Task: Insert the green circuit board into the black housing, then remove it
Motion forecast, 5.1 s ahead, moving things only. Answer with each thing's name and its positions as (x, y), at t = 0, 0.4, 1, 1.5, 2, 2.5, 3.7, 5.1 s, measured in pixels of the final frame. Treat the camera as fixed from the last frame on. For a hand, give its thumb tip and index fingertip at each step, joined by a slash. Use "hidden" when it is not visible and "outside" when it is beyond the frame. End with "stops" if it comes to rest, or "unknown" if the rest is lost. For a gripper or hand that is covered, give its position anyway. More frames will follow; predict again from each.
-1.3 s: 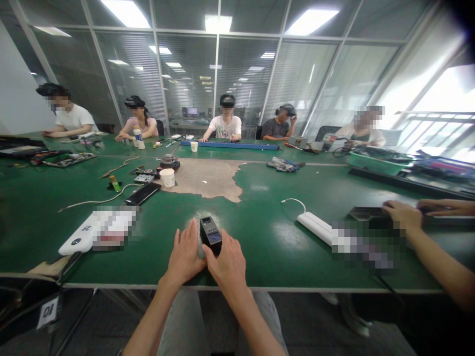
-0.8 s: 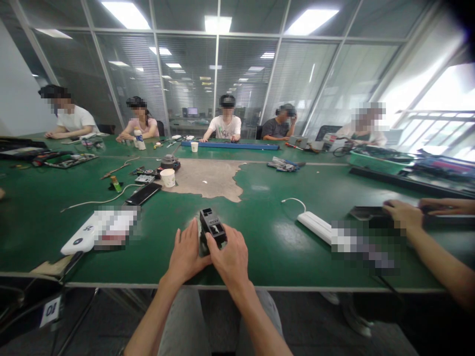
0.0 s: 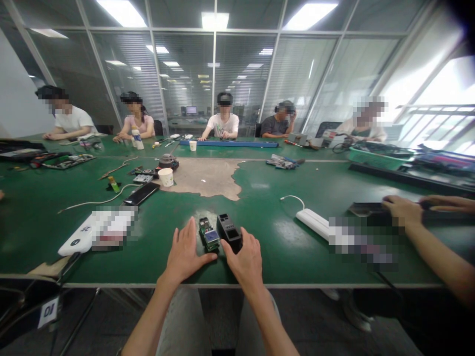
black plastic housing: (229, 232) (231, 229) (210, 224) (207, 233) (208, 228) (228, 229) (210, 226) (223, 224)
left hand: (214, 254)/(195, 219) (215, 255)/(195, 219) (209, 252)/(194, 219) (200, 249)/(193, 219) (204, 249)/(194, 219) (215, 255)/(195, 219) (211, 253)/(194, 219) (214, 255)/(194, 219)
right hand: (225, 240)/(241, 229) (230, 234)/(237, 229) (209, 231)/(216, 225) (206, 243)/(214, 235) (206, 236)/(214, 231) (226, 236)/(234, 231) (210, 233)/(216, 234) (225, 232)/(231, 226)

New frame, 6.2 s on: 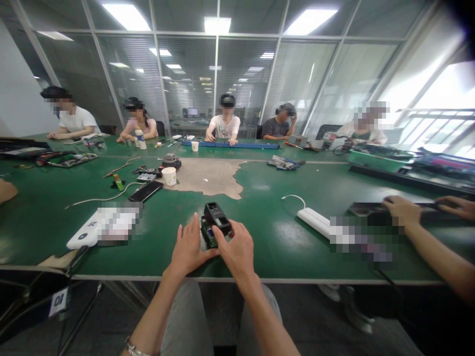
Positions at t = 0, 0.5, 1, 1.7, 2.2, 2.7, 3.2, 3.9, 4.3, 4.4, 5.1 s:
black plastic housing: (217, 219) (211, 230) (211, 230) (233, 227) (235, 227) (214, 223) (212, 231) (224, 217) (236, 228) (236, 227) (220, 220)
left hand: (216, 249)/(198, 215) (207, 245)/(197, 215) (207, 245)/(197, 215) (219, 250)/(198, 214) unknown
right hand: (218, 227)/(224, 225) (211, 238)/(218, 236) (210, 237)/(217, 233) (233, 232)/(239, 228) (235, 234)/(241, 232) (214, 229)/(220, 228) (212, 242)/(219, 237) (225, 227)/(230, 221) (235, 234)/(242, 229) (233, 236)/(246, 226) (222, 228)/(226, 227)

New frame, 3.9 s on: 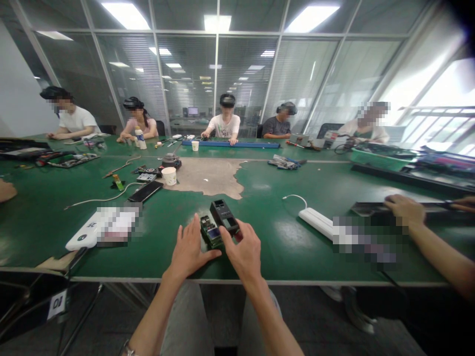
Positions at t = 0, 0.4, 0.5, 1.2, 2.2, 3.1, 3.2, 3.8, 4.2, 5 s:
black plastic housing: (224, 218) (236, 228) (236, 228) (220, 221) (210, 230) (235, 228) (235, 228) (229, 224) (215, 225) (211, 229)
left hand: (218, 251)/(198, 215) (219, 251)/(198, 215) (218, 252)/(197, 215) (218, 250)/(198, 216) (206, 246)/(195, 216) (219, 249)/(200, 220) (219, 249)/(200, 220) (219, 249)/(203, 223) (215, 246)/(201, 222) (210, 246)/(196, 217)
right hand: (225, 228)/(230, 222) (235, 235)/(242, 230) (233, 237)/(246, 227) (222, 230)/(226, 228) (210, 238)/(216, 233) (231, 236)/(247, 223) (232, 235)/(246, 226) (231, 229)/(234, 226) (215, 228)/(220, 226) (212, 236)/(216, 230)

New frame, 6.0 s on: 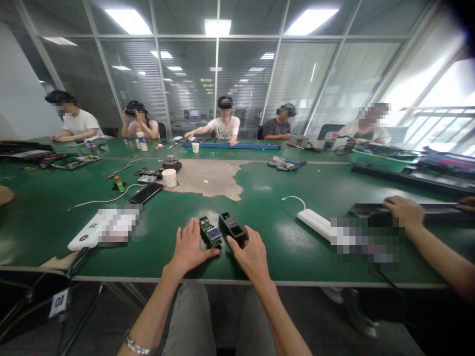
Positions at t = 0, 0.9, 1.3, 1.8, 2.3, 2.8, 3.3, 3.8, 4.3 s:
black plastic housing: (233, 228) (214, 226) (212, 233) (212, 229) (234, 226) (235, 231) (225, 224) (216, 225) (213, 231)
left hand: (218, 251)/(198, 220) (213, 249)/(198, 217) (207, 249)/(196, 215) (211, 249)/(198, 218) (219, 254)/(202, 223) (219, 253)/(201, 221) (219, 253)/(203, 224) (218, 252)/(203, 225) (213, 251)/(199, 220)
right hand: (232, 236)/(244, 226) (213, 231)/(220, 228) (211, 245)/(223, 230) (213, 236)/(218, 230) (235, 233)/(240, 227) (234, 240)/(249, 226) (229, 230)/(233, 225) (217, 228)/(221, 226) (214, 234)/(219, 230)

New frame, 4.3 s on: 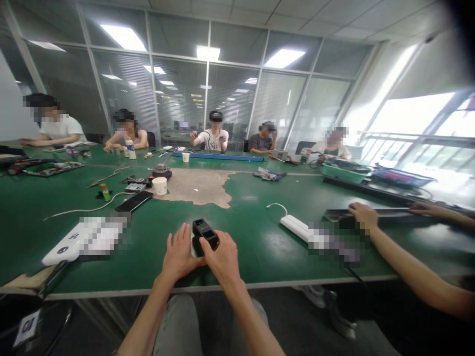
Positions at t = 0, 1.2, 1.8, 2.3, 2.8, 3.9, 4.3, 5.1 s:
black plastic housing: (206, 235) (212, 228) (224, 229) (224, 234) (223, 235) (209, 230) (204, 236) (205, 237)
right hand: (206, 238)/(211, 235) (212, 238)/(219, 232) (226, 235)/(229, 231) (223, 243)/(233, 233) (223, 242)/(231, 235) (210, 235)/(214, 232) (204, 241)/(210, 238) (204, 245)/(210, 245)

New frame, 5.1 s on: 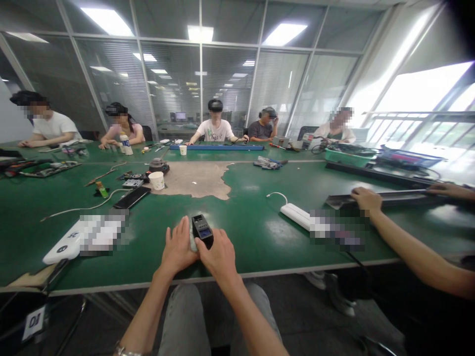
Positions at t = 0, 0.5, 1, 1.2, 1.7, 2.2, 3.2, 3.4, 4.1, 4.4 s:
black plastic housing: (202, 230) (215, 212) (225, 222) (224, 223) (224, 225) (219, 218) (201, 228) (202, 229) (202, 227) (208, 216)
left hand: (196, 244)/(188, 218) (208, 251)/(188, 217) unknown
right hand: (201, 239)/(208, 238) (214, 222)/(219, 218) (225, 229)/(231, 225) (224, 231)/(230, 228) (221, 233)/(233, 223) (220, 224)/(223, 225) (200, 234)/(208, 233) (201, 238)/(208, 235) (200, 234)/(207, 232) (208, 224)/(213, 221)

